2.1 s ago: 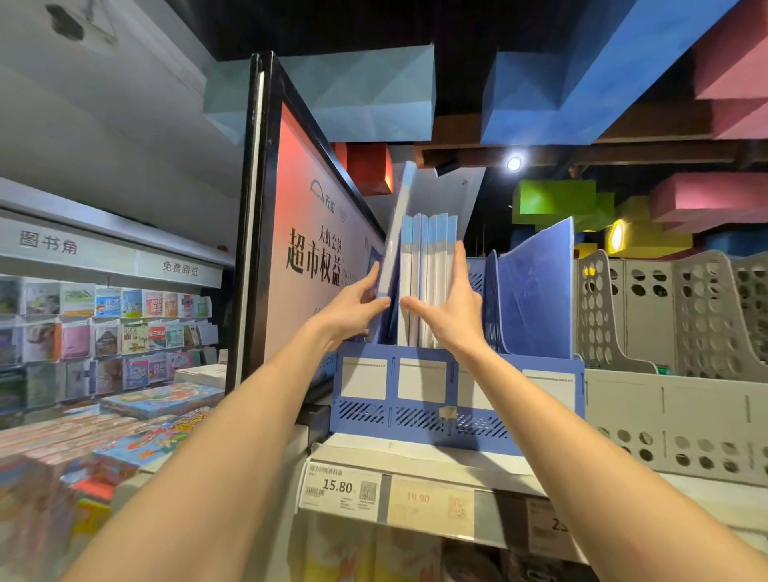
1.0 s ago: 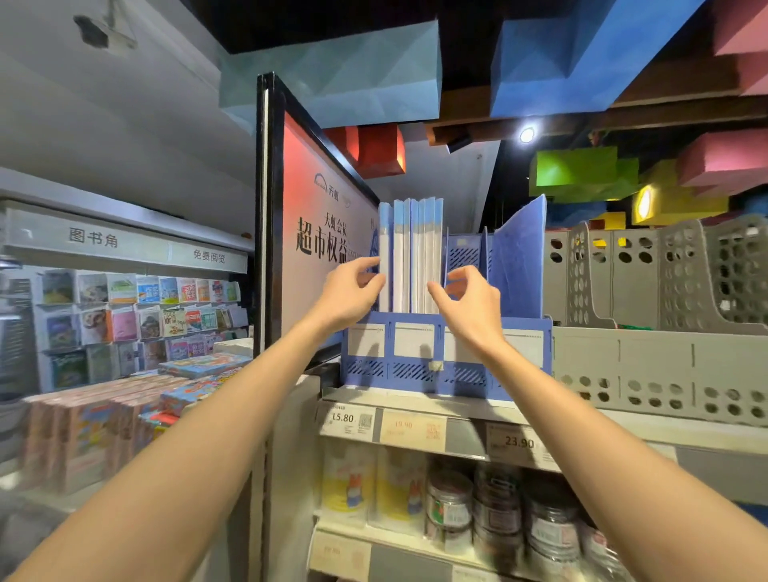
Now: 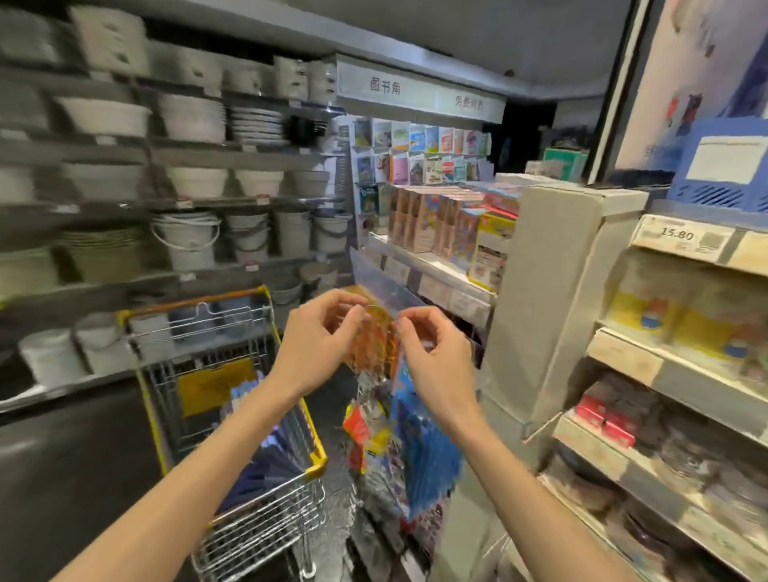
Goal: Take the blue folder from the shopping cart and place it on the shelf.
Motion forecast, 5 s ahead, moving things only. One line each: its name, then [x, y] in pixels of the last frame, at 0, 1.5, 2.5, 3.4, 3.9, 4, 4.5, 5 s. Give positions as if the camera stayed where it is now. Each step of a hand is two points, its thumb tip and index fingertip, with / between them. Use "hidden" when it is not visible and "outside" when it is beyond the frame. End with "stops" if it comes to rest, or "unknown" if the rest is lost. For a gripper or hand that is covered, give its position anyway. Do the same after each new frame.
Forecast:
pair of blue folders: hidden [259, 403] [254, 408] [245, 397] [235, 405] [233, 405] [209, 383] [188, 379]
left hand: [362, 309]/[368, 308] [241, 423]/[245, 409] [235, 436]/[248, 415] [255, 385]/[248, 408] [240, 395]/[232, 403] [237, 388]/[228, 397] [211, 370]/[213, 370] [195, 371]/[199, 361]
right hand: [401, 320]/[395, 320] [264, 416]/[268, 420] [255, 426]/[270, 413] [250, 414]/[254, 412] [226, 422]/[234, 415] [237, 413]/[245, 411] [216, 356]/[230, 358] [185, 344]/[197, 352]

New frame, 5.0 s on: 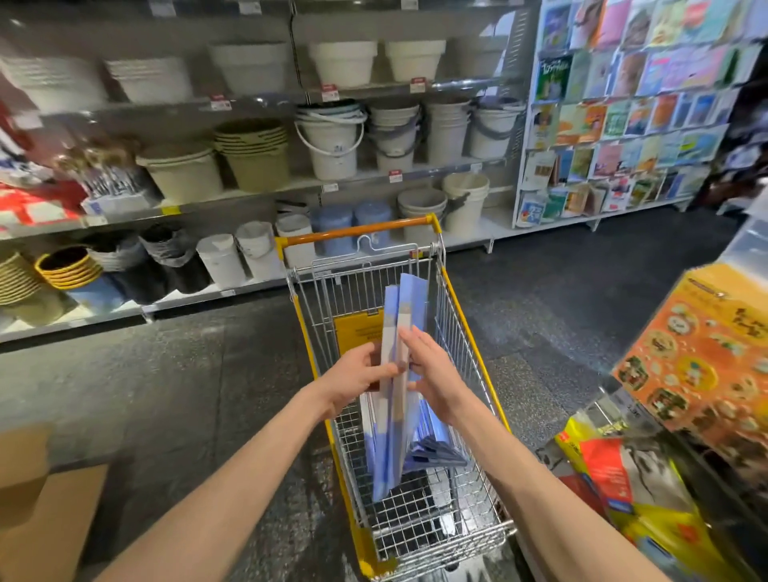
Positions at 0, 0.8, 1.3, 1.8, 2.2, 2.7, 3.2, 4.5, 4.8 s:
pair of blue folders: [398, 382] [412, 315] outside hidden hidden hidden hidden hidden hidden
left hand: [406, 370]/[403, 344] [379, 205]/[360, 190] outside/[752, 92] unknown
right hand: [395, 329]/[398, 327] [505, 203]/[482, 213] unknown

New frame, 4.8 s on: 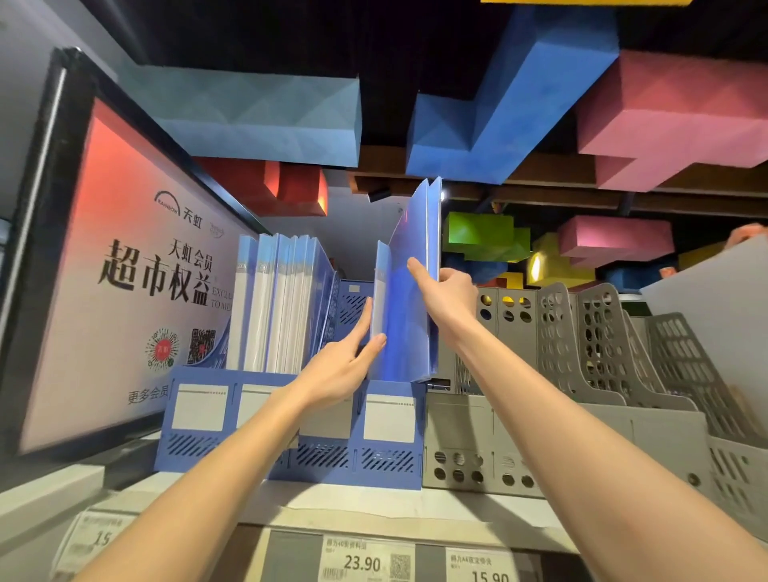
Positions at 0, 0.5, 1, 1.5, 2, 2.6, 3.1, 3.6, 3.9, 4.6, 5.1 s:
pair of blue folders: [413, 283] [415, 286] [413, 266] [400, 278] [399, 293] [398, 310] [397, 308] [417, 306] [417, 306] hidden hidden
left hand: [386, 336]/[373, 296] [384, 333]/[371, 294] [384, 334]/[371, 295] [383, 332]/[370, 295] [375, 326]/[368, 297] [375, 326]/[370, 297] [373, 326]/[370, 297] [352, 361]/[356, 333] [282, 532]/[296, 491] unknown
right hand: [413, 257]/[432, 286] [416, 316]/[427, 300] [410, 308]/[426, 281] [380, 329]/[412, 303] [383, 356]/[403, 332] [382, 344]/[396, 311] [380, 341]/[410, 314] [412, 380]/[411, 368] [357, 550]/[356, 548] unknown

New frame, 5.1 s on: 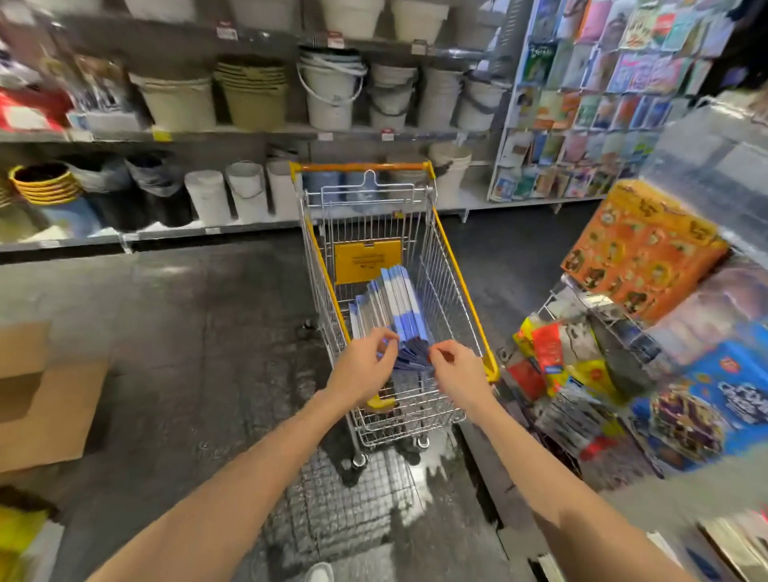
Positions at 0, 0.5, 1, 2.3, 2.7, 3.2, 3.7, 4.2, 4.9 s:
blue folder with white spine label: [407, 302] [407, 302] [407, 302] [407, 302] [411, 300] [419, 296] [420, 283] [393, 269] [394, 255]
blue plastic folder: hidden hidden [419, 317] [419, 317] [419, 314] [426, 311] [427, 300] [406, 284] [411, 273]
left hand: [397, 339]/[399, 338] [391, 314]/[392, 310] [408, 300]/[402, 288] [401, 323]/[404, 308] [400, 326]/[404, 308] [400, 322]/[405, 306] [408, 276]/[403, 283] [398, 259]/[392, 275] [409, 268]/[397, 254]
right hand: [433, 351]/[427, 355] [423, 324]/[417, 332] [427, 295]/[427, 300] [407, 298]/[421, 301] [405, 297]/[415, 304] [418, 302]/[425, 304] [417, 288]/[425, 290] [397, 261]/[387, 266] [394, 233]/[393, 246]

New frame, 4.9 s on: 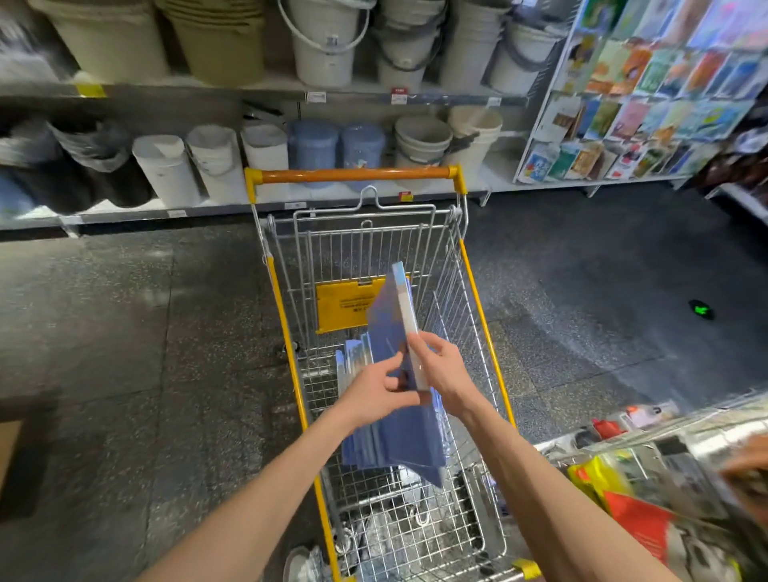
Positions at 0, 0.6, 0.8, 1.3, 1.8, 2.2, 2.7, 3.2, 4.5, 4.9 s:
blue folder with white spine label: [403, 370] [416, 358] [416, 353] [450, 351] [630, 332] outside hidden hidden hidden hidden
blue plastic folder: [427, 378] [447, 360] [455, 354] [538, 357] [590, 532] outside hidden hidden hidden hidden
left hand: [428, 401]/[408, 353] [446, 400]/[427, 327] [448, 400]/[442, 356] [415, 304]/[381, 274] [528, 230]/[500, 243] unknown
right hand: [406, 332]/[402, 346] [441, 325]/[444, 341] [432, 314]/[430, 338] [532, 299]/[527, 335] outside unknown

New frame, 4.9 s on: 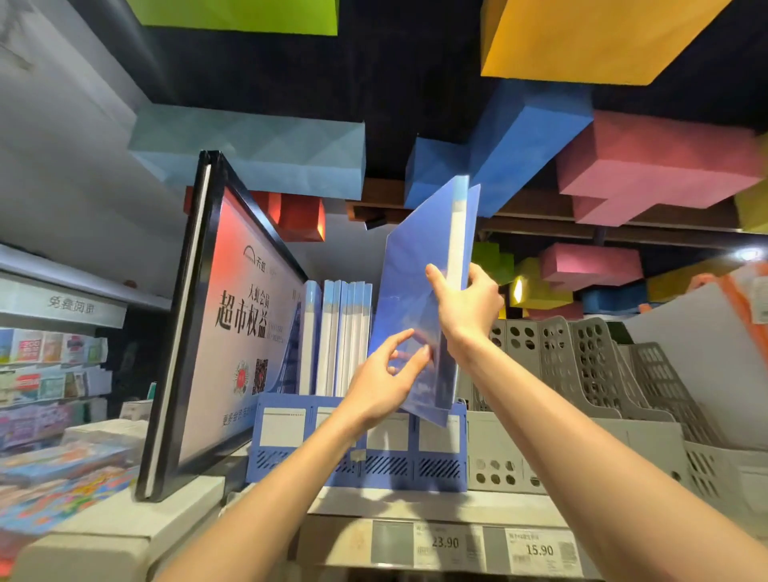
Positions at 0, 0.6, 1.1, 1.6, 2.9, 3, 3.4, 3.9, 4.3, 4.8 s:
blue folder with white spine label: [420, 294] [418, 275] [391, 302] [406, 313] [403, 333] [398, 335] [422, 324] stops
blue plastic folder: [463, 294] [432, 294] [435, 299] [445, 306] [453, 308] [453, 308] [468, 291] [477, 278] [462, 280] [445, 299]
left hand: [428, 347]/[419, 328] [447, 347]/[436, 332] [413, 349]/[410, 354] [402, 348]/[406, 344] [401, 377]/[385, 345] [394, 373]/[383, 342] [430, 326]/[414, 292] [503, 371]/[478, 310] [474, 352]/[458, 310] [455, 365]/[435, 325]
right hand: [433, 262]/[444, 278] [413, 258]/[412, 271] [447, 273]/[452, 296] [458, 295]/[461, 288] [472, 293]/[474, 283] [476, 293]/[477, 283] [491, 276]/[490, 267] [491, 259]/[487, 260] [455, 262]/[463, 277] [435, 287]/[438, 290]

